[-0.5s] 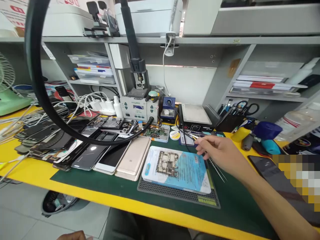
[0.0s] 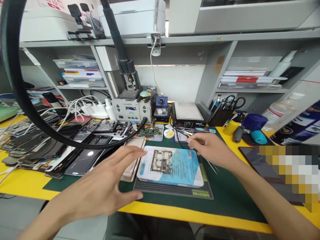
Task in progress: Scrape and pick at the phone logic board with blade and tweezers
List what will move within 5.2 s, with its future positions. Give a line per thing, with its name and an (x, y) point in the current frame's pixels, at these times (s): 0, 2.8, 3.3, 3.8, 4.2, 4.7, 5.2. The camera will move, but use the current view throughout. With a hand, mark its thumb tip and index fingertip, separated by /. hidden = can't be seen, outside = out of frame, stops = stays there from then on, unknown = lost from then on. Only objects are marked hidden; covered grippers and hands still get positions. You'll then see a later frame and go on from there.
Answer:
phone logic board: (162, 161) (162, 161) (162, 161) (159, 154) (157, 147) (155, 143) (176, 146)
gold-handled craft knife: hidden (199, 145) (199, 145) (208, 121) (200, 120) (198, 124) (192, 131)
right hand: (185, 143)/(186, 142) (208, 143)/(211, 149) (203, 149)/(209, 152) (207, 128)/(210, 134) (197, 128)/(199, 132) (190, 134)/(192, 137) (186, 137)/(187, 146)

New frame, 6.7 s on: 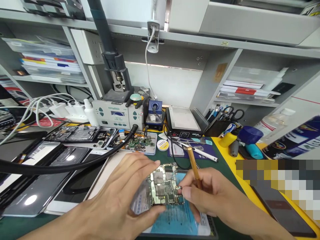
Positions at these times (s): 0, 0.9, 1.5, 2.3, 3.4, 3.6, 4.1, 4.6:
left hand: (156, 199)/(160, 166) (159, 203)/(158, 169) (161, 206)/(158, 168) stops

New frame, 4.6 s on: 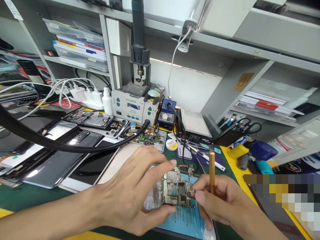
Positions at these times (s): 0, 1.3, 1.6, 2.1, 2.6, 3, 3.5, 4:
phone logic board: (179, 186) (179, 185) (179, 185) (179, 186) (179, 186) (179, 186) (178, 186) (183, 166)
gold-handled craft knife: (212, 175) (213, 176) (213, 176) (212, 176) (212, 176) (212, 176) (211, 178) (214, 166)
left hand: (170, 203)/(174, 166) (168, 199)/(172, 164) (169, 201)/(173, 165) (169, 202)/(173, 166) (169, 203)/(174, 167) (169, 203)/(174, 167) (167, 198)/(175, 166) (169, 191)/(167, 152)
right hand: (193, 191)/(193, 198) (194, 193)/(192, 198) (195, 194)/(192, 199) (194, 190)/(192, 197) (194, 190)/(192, 198) (194, 192)/(194, 200) (193, 192)/(193, 204) (192, 174)/(188, 185)

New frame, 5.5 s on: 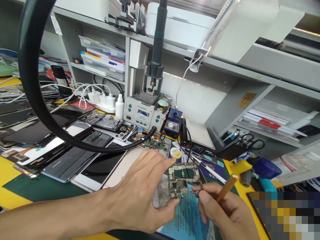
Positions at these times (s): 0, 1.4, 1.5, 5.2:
phone logic board: (183, 179) (186, 193) (186, 193) (188, 197)
gold-handled craft knife: (225, 191) (258, 207) hidden hidden
left hand: (173, 194)/(177, 162) (172, 207)/(180, 175) (172, 206)/(180, 175) (179, 213)/(178, 178)
right hand: (201, 188)/(193, 191) (252, 197)/(223, 197) unknown

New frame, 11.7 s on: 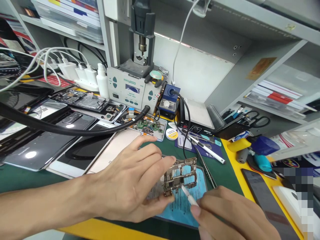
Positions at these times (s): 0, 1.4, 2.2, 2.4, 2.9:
gold-handled craft knife: (193, 201) hidden (207, 142) (206, 143) (201, 138)
left hand: (170, 190)/(175, 165) (171, 197)/(172, 164) (168, 189)/(175, 168) (168, 188)/(175, 167) (164, 186)/(174, 166)

